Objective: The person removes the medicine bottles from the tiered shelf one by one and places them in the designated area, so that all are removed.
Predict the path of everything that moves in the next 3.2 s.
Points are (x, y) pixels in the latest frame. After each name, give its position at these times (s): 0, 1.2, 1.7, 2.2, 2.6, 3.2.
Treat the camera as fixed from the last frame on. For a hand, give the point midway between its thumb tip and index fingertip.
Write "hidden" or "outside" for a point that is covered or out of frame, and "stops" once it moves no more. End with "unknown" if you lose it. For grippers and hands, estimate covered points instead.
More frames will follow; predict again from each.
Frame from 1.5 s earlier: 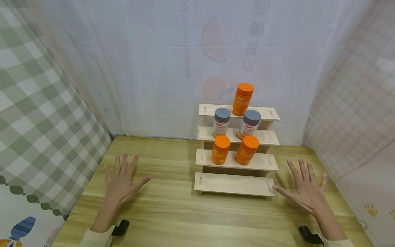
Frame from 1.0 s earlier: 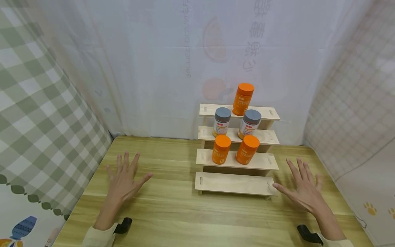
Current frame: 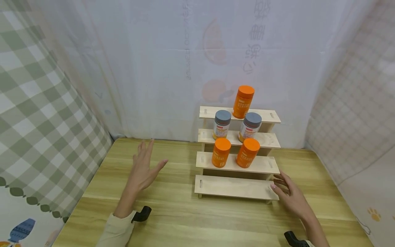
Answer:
left hand: (162, 150) (175, 126) (183, 115) (194, 104) (204, 97) (224, 89)
right hand: (280, 178) (276, 186) stops

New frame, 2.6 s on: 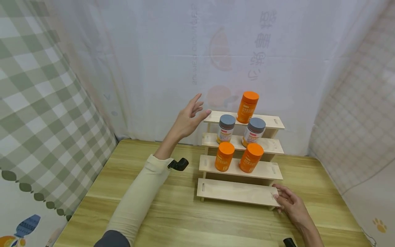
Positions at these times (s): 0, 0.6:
left hand: (210, 101) (229, 93)

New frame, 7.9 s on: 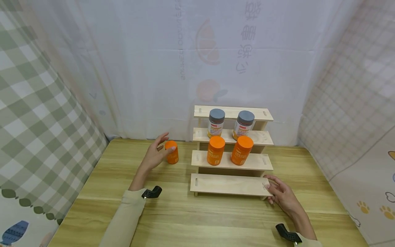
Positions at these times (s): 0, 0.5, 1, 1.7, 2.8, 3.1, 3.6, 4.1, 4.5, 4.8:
white medicine bottle with gray cap: (215, 123) (215, 123) (215, 123) (215, 123) (216, 123) (214, 123) (207, 125) (195, 126) (182, 126) (171, 127)
left hand: (175, 140) (181, 135) (192, 131) (209, 124) (221, 118) (220, 118) (212, 119) (198, 121) (184, 121) (174, 123)

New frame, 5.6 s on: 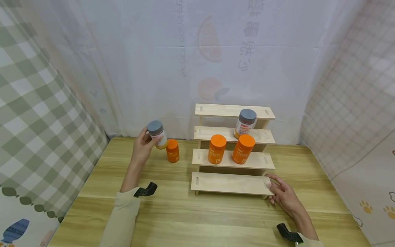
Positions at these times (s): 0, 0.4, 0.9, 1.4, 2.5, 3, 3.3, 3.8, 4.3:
white medicine bottle with gray cap: (158, 134) (154, 138) (156, 146) (155, 150) stops
left hand: (160, 130) (156, 134) (158, 141) (157, 147) (156, 138) (158, 134) (164, 130) (181, 127) (197, 124)

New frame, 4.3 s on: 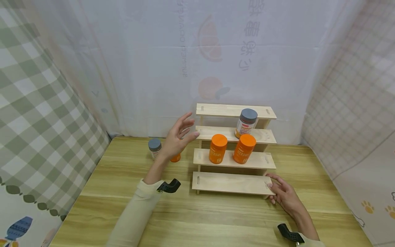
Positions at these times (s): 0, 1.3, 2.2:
left hand: (198, 123) (236, 114) (254, 117)

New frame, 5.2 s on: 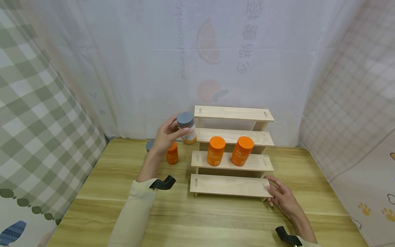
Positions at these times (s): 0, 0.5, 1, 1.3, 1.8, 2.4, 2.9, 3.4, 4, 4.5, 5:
white medicine bottle with gray cap: (187, 128) (180, 136) (176, 146) (173, 153) (172, 163) (169, 169) stops
left hand: (189, 121) (182, 130) (176, 141) (175, 148) (173, 159) (171, 165) (171, 165) (170, 161) (172, 157) (180, 155) (196, 154)

